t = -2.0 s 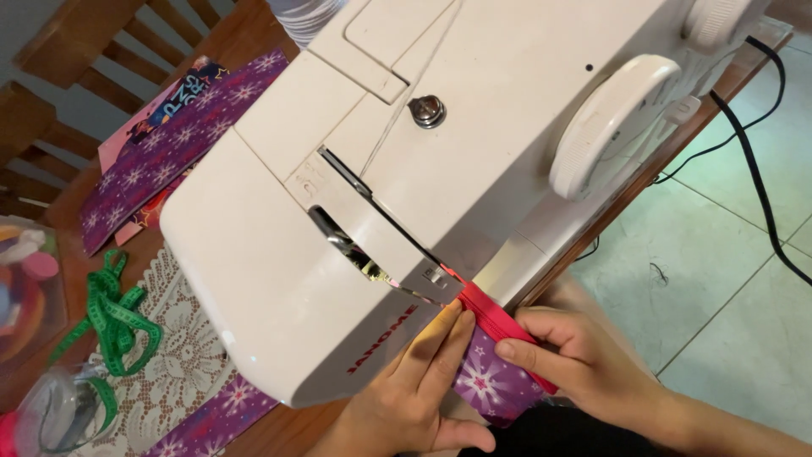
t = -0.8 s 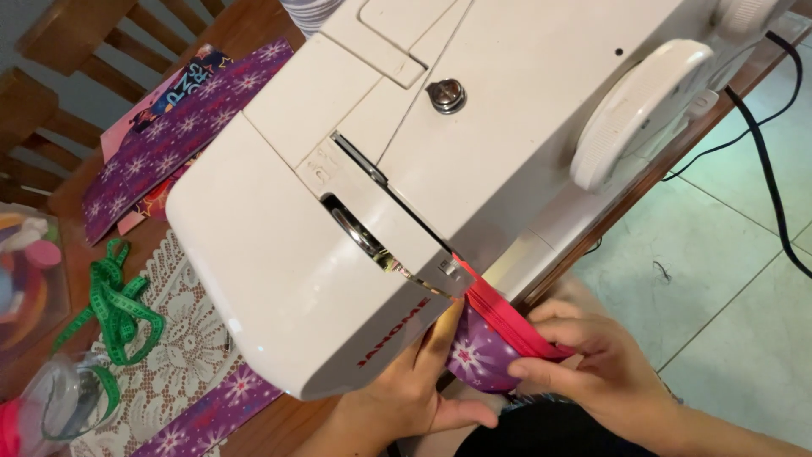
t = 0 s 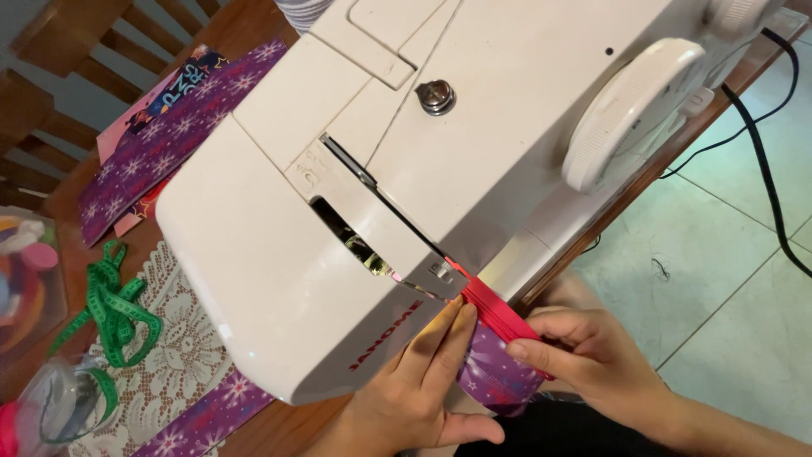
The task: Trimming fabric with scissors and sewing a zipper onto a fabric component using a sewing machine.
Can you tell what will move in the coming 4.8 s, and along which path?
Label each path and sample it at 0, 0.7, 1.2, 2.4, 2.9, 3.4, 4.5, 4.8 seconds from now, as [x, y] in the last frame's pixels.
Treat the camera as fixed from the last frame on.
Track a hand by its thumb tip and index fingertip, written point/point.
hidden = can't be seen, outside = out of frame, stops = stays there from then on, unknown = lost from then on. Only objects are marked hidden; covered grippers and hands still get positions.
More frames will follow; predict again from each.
purple snowflake fabric strip with black backing and pink zipper: [495, 345] [487, 335] [489, 338] [496, 343] [493, 342] [491, 342] [513, 363] [511, 364]
left hand: [511, 439]/[471, 314] [498, 420]/[456, 301] [483, 405]/[447, 305] [507, 416]/[462, 304] [488, 402]/[445, 299] [490, 412]/[443, 289] [482, 354]/[475, 319] [492, 379]/[468, 312]
right hand: [509, 346]/[511, 366] [504, 339]/[492, 335] [507, 350]/[505, 327] [515, 356]/[511, 341] [513, 357]/[510, 337] [517, 359]/[525, 360] [529, 363]/[515, 334] [526, 358]/[511, 332]

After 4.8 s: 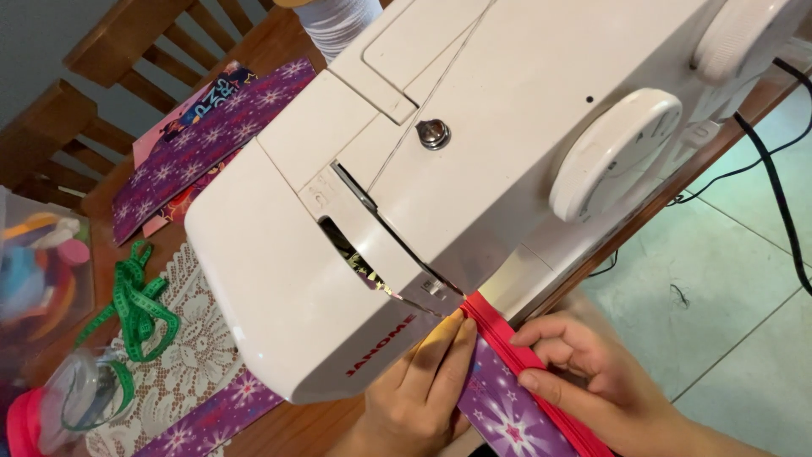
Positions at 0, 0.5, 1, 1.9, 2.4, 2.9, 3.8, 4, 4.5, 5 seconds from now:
purple snowflake fabric strip with black backing and pink zipper: [510, 378] [503, 378] [492, 377] [485, 376] [503, 378] [509, 379] [508, 375] [505, 374] [499, 368] [497, 370]
left hand: [488, 391]/[469, 325] [493, 389]/[461, 315] [483, 382]/[452, 317] [481, 384]/[451, 320] [477, 384]/[460, 320] [481, 385]/[465, 324] [490, 392]/[466, 324] [489, 386]/[464, 319] [481, 380]/[454, 317] [475, 388]/[451, 326]
right hand: [527, 374]/[513, 348] [517, 361]/[489, 340] [506, 352]/[474, 328] [492, 339]/[474, 317] [518, 408]/[528, 392] [528, 392]/[524, 396] [523, 381]/[519, 394] [520, 379]/[514, 387] [509, 369]/[506, 380] [505, 361]/[498, 372]

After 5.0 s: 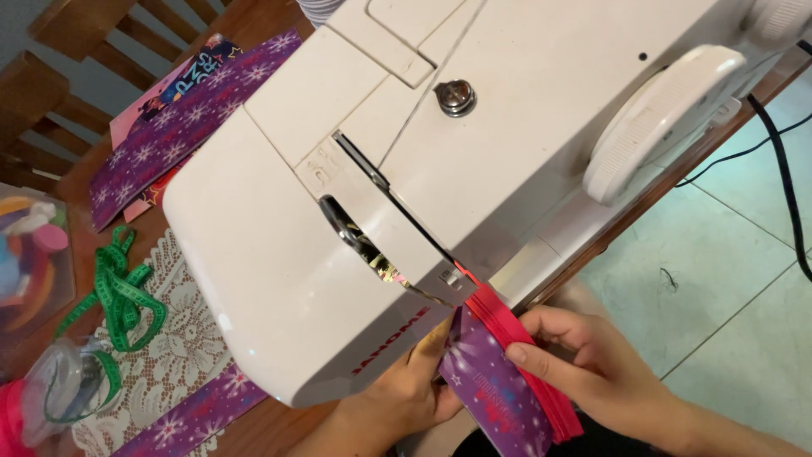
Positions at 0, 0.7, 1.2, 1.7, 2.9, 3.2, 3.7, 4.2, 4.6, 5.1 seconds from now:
purple snowflake fabric strip with black backing and pink zipper: [500, 358] [507, 364] [506, 362] [499, 357] [498, 368] [501, 387] [501, 363] [493, 359] [488, 352] [481, 357]
left hand: [477, 377]/[453, 313] [493, 384]/[473, 315] [492, 373]/[464, 305] [482, 364]/[454, 304] [477, 346]/[472, 314] [472, 343]/[475, 320] [468, 386]/[479, 327] [481, 445]/[466, 319] [493, 416]/[457, 306] [486, 451]/[465, 318]
right hand: [508, 350]/[500, 360] [519, 383]/[511, 392] [516, 370]/[509, 379] [507, 356]/[502, 363] [530, 364]/[503, 352] [520, 380]/[488, 370] [532, 414]/[515, 406] [540, 421]/[510, 397] [537, 399]/[505, 384] [515, 376]/[494, 367]

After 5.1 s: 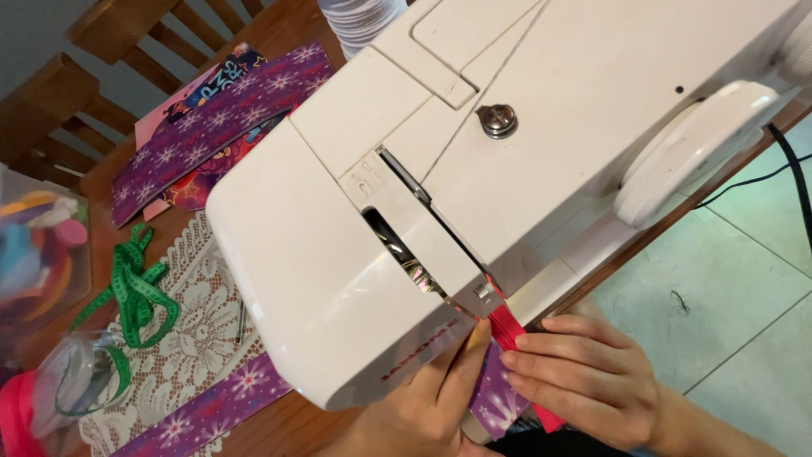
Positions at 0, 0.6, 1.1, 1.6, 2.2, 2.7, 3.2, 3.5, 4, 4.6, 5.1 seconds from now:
purple snowflake fabric strip with black backing and pink zipper: [500, 368] [494, 364] [488, 364] [477, 355] [475, 328] [481, 329] [483, 332] [480, 328] [475, 314] [282, 109] [278, 107]
left hand: outside/[484, 328] [533, 448]/[487, 323] [523, 438]/[482, 324] [498, 400]/[469, 316] [482, 388]/[473, 342] [485, 394]/[475, 340] [486, 407]/[463, 328] [484, 415]/[446, 323] [469, 414]/[432, 323] [446, 409]/[429, 328] [442, 382]/[426, 302]
right hand: [534, 389]/[512, 379] [526, 385]/[504, 363] [517, 370]/[492, 350] [506, 351]/[483, 337] [489, 361]/[482, 335] [488, 356]/[487, 328] [486, 364]/[488, 320] [479, 360]/[487, 322] [496, 362]/[491, 302] [657, 197]/[727, 128] [658, 196]/[714, 128]

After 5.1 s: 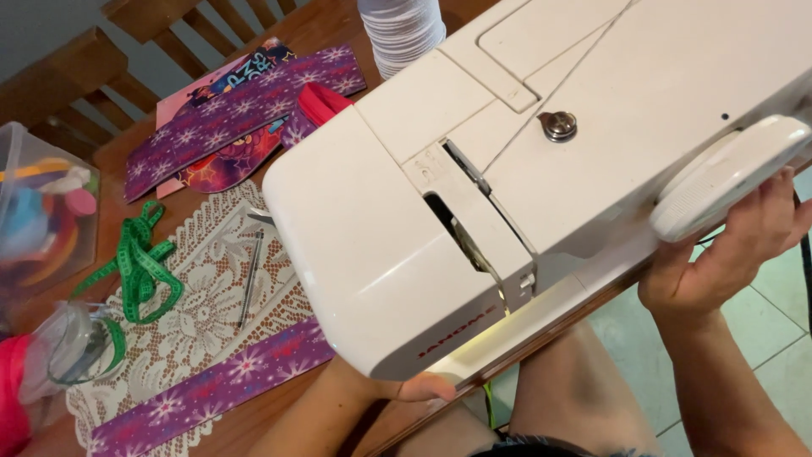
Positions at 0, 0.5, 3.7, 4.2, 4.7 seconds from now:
purple snowflake fabric strip with black backing and pink zipper: [316, 110] [310, 117] [265, 308] [273, 320] [239, 346]
left hand: [446, 398]/[439, 316] [451, 388]/[427, 295] [390, 295]/[384, 302] [367, 286]/[371, 292] [288, 367]/[301, 367]
right hand: [682, 237]/[741, 178] [694, 239]/[782, 188] unknown

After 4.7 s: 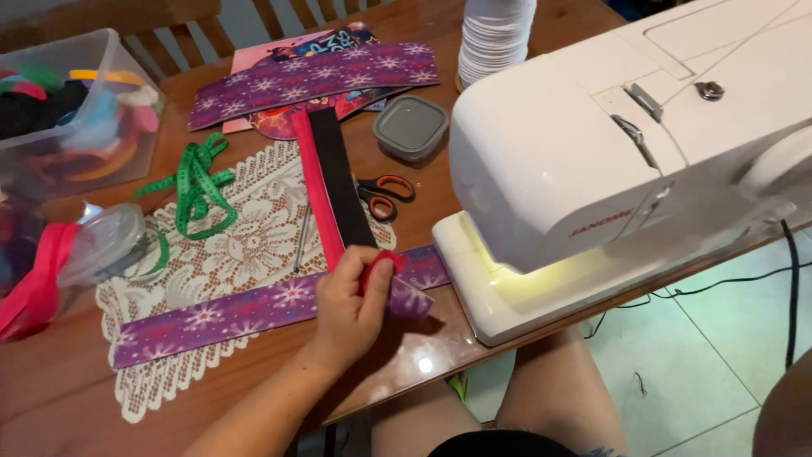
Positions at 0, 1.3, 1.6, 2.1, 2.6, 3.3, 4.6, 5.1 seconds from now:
purple snowflake fabric strip with black backing and pink zipper: [348, 235] [337, 249] [343, 256] [351, 258] [345, 260] [348, 271] [388, 327] [468, 396]
scissors with black and orange handles: [373, 192] [339, 172] [402, 353] [454, 380] [414, 357] [316, 180] [380, 195] [380, 195]
left hand: [386, 261]/[392, 267] [404, 315]/[403, 313] [388, 308]/[391, 305] [387, 319]/[384, 314] [383, 317]/[384, 312] [375, 307]/[384, 307] [355, 291]/[394, 279] [282, 316]/[304, 295]

